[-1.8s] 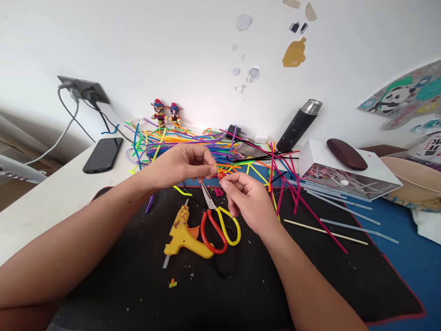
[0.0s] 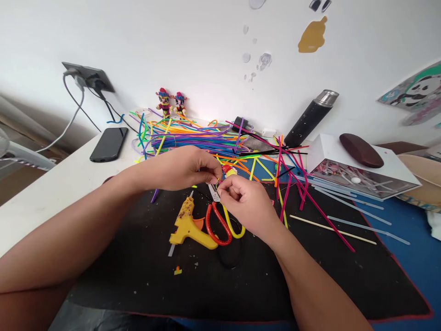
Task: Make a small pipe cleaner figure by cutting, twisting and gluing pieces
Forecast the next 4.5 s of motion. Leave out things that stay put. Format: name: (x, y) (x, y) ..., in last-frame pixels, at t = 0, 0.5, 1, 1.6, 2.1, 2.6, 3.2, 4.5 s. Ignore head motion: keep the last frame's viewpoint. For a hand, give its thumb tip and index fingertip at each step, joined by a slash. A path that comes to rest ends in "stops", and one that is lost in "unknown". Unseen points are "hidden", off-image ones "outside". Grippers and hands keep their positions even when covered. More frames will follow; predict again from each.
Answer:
small yellow pipe cleaner piece: (223, 182) (228, 168) (233, 175) stops
left hand: (216, 182)/(219, 187) (229, 165)/(225, 167) (232, 169)/(228, 172) (228, 171)/(229, 175) (225, 173)/(222, 177) (232, 170)/(224, 176) stops
right hand: (221, 194)/(222, 197) (228, 172)/(231, 178) (237, 168)/(237, 173) (231, 175)/(235, 182) (228, 177)/(232, 183) (232, 171)/(234, 177) stops

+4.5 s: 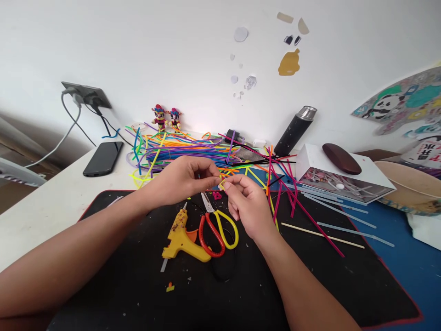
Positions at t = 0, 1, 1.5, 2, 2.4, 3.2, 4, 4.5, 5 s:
left hand: (223, 182)/(217, 187) (216, 187)/(215, 191) (217, 190)/(214, 194) (217, 185)/(216, 189) (211, 188)/(210, 190) (221, 184)/(215, 187) (224, 187)/(217, 189) stops
right hand: (223, 181)/(227, 187) (222, 195)/(225, 199) (221, 200)/(225, 202) (216, 193)/(221, 198) (216, 187)/(217, 194) (222, 179)/(226, 190) (221, 182)/(225, 192) stops

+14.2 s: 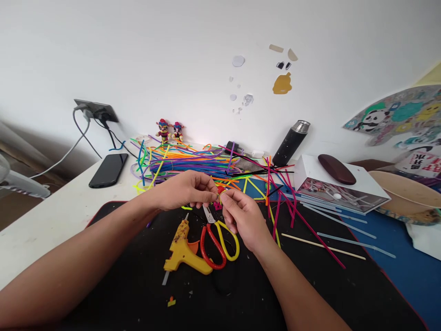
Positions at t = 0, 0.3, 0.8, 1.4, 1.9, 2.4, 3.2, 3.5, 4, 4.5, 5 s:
left hand: (221, 201)/(214, 200) (221, 199)/(217, 198) (223, 195)/(223, 195) stops

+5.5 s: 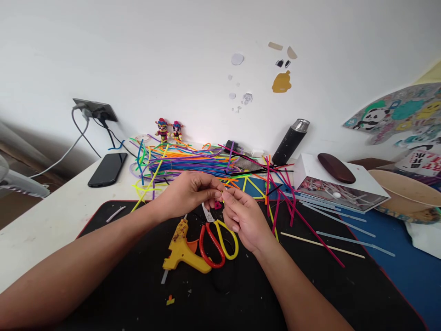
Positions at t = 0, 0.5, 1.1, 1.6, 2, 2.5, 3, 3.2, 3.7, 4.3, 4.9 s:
left hand: (223, 194)/(225, 197) (224, 195)/(225, 197) (225, 192)/(222, 190) (220, 193)/(213, 197) (213, 201)/(210, 203) (218, 197)/(212, 199) (228, 193)/(216, 196) (223, 199)/(215, 200) (224, 196)/(215, 200) (228, 191)/(220, 197) (225, 195)/(218, 198)
right hand: (223, 190)/(224, 202) (222, 192)/(225, 201) (226, 187)/(226, 199) (221, 192)/(224, 203) (215, 197)/(220, 207) (216, 195)/(221, 205) (222, 191)/(224, 203) stops

